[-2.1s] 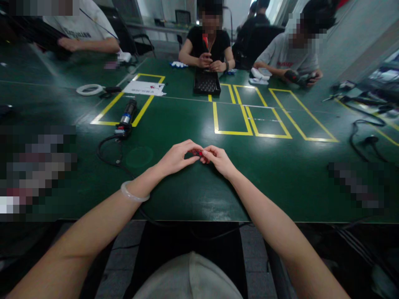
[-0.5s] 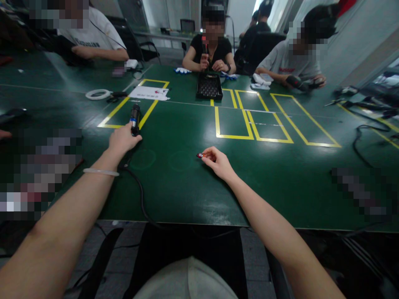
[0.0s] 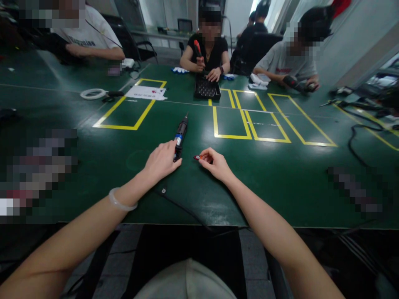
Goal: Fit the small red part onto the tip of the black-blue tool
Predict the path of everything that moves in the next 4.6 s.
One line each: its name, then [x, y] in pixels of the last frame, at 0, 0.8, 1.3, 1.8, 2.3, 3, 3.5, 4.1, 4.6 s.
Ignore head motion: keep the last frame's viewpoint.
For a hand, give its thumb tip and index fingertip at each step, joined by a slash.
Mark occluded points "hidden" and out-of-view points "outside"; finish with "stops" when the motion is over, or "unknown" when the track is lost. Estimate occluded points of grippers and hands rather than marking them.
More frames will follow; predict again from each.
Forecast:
black-blue electric screwdriver: [180, 139] [194, 145] [192, 145] [151, 130] [117, 122] stops
small red part: [196, 158] [195, 161] [187, 160] hidden hidden [161, 136] [194, 162] [196, 159] [196, 159]
left hand: [181, 158]/[178, 143] [197, 167]/[194, 150] [192, 162]/[190, 147] [154, 144]/[147, 133] [122, 136]/[109, 126] [161, 138]/[162, 137] [193, 168]/[201, 150] [195, 163]/[197, 158] [196, 162]/[196, 160]

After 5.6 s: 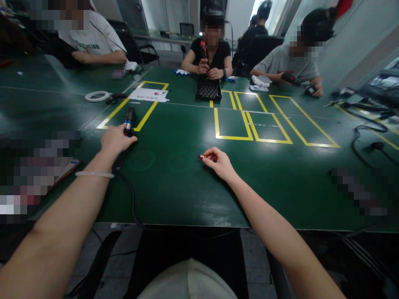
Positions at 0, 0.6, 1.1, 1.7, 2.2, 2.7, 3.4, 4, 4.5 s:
black-blue electric screwdriver: [128, 124] [190, 142] [197, 145] [196, 145] [171, 133] [136, 122] stops
small red part: [201, 157] [201, 158] [197, 161] [194, 160] [168, 146] [134, 134] [152, 129] [198, 163] [202, 160]
left hand: [139, 137]/[127, 127] [193, 163]/[191, 146] [199, 166]/[197, 149] [197, 163]/[195, 148] [171, 149]/[169, 135] [140, 137]/[132, 124] [152, 132]/[149, 131] [198, 157]/[204, 150] [201, 162]/[202, 159]
right hand: [202, 160]/[204, 157] [203, 161]/[204, 158] [201, 164]/[200, 162] [201, 163]/[198, 158] [203, 161]/[200, 159] [202, 162]/[199, 161] [201, 162]/[199, 162] [198, 165]/[199, 162] [202, 155]/[202, 164]

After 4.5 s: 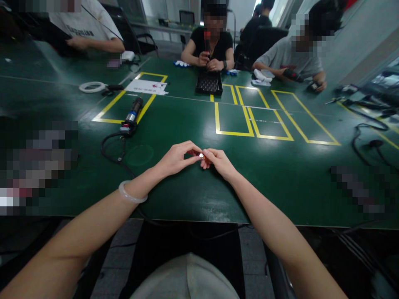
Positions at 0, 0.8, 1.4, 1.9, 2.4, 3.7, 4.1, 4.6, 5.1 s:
black-blue electric screwdriver: [132, 115] [132, 115] [132, 115] [139, 118] [185, 137] [200, 141] [199, 138] [150, 118] [132, 113]
small red part: [201, 155] [198, 151] [201, 152] [200, 152] [199, 154] [196, 157] [189, 154] [158, 140] [130, 127]
left hand: [201, 157]/[202, 155] [198, 155]/[198, 151] [146, 128]/[134, 113] [147, 137]/[138, 124] [186, 159]/[182, 143] [199, 160]/[193, 150] [192, 157]/[189, 141] [151, 134]/[142, 123] [136, 129]/[128, 122]
right hand: [202, 150]/[202, 160] [199, 158]/[202, 150] [203, 154]/[204, 151] [201, 155]/[204, 153] [201, 156]/[202, 154] [200, 158]/[201, 162] [201, 156]/[198, 157] stops

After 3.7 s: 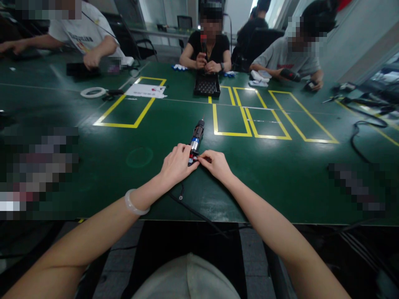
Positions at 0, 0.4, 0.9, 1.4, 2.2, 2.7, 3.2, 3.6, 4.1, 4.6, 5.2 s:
black-blue electric screwdriver: [196, 142] [194, 139] [149, 121] [131, 117] [125, 119] [125, 119] [125, 119] [125, 119] [125, 119] [125, 119] [146, 126]
small red part: [195, 158] [188, 155] [158, 142] [130, 130] [153, 129] [198, 159] [200, 154] stops
left hand: [198, 161]/[191, 151] [191, 158]/[188, 143] [151, 136]/[142, 126] [136, 132]/[128, 125] [153, 124]/[153, 125] [199, 156]/[205, 146] [200, 157]/[202, 154] [198, 154]/[199, 151] [198, 156]/[199, 152] [154, 124]/[143, 114] [152, 141]/[148, 128]
right hand: [198, 159]/[199, 163] [199, 157]/[197, 158] [200, 158]/[197, 159] [200, 159]/[197, 160] [200, 159]/[197, 159] [197, 163]/[196, 159] [201, 150]/[201, 159] [199, 157]/[202, 152] stops

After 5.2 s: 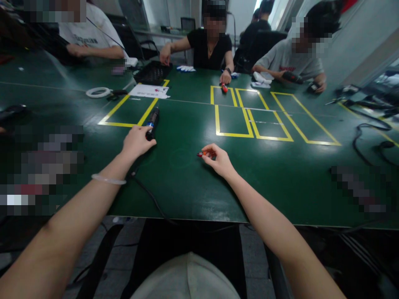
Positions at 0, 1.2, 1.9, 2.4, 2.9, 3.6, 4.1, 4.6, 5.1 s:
black-blue electric screwdriver: [152, 125] [194, 141] [176, 127] [142, 117] stops
left hand: [155, 140]/[151, 128] [195, 162]/[196, 152] [174, 145]/[174, 137] [146, 131]/[139, 123] [143, 127]/[136, 126] [202, 158]/[206, 143] [197, 155]/[204, 151] [201, 157]/[201, 153] [181, 135]/[180, 126]
right hand: [203, 157]/[203, 152] [197, 162]/[193, 162] [202, 157]/[198, 155] [202, 159]/[197, 155] [201, 159]/[197, 156] [201, 162]/[197, 157] [200, 156]/[202, 155] [203, 151]/[203, 153] [202, 156]/[204, 153]

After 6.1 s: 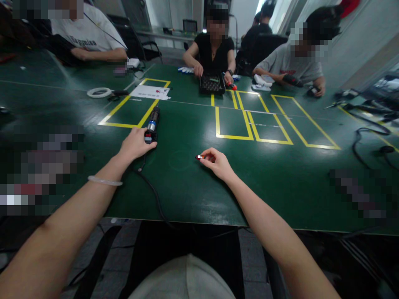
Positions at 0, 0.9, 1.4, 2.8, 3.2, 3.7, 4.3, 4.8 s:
black-blue electric screwdriver: [152, 126] [199, 147] [198, 146] [144, 122] stops
small red part: [199, 157] [197, 162] [196, 162] hidden [172, 136] [200, 158] stops
left hand: [157, 143]/[149, 130] [196, 167]/[197, 148] [199, 164]/[196, 148] [145, 132]/[140, 131] [169, 130]/[173, 133] [199, 155]/[207, 146] [201, 160]/[203, 157] [200, 159]/[200, 157]

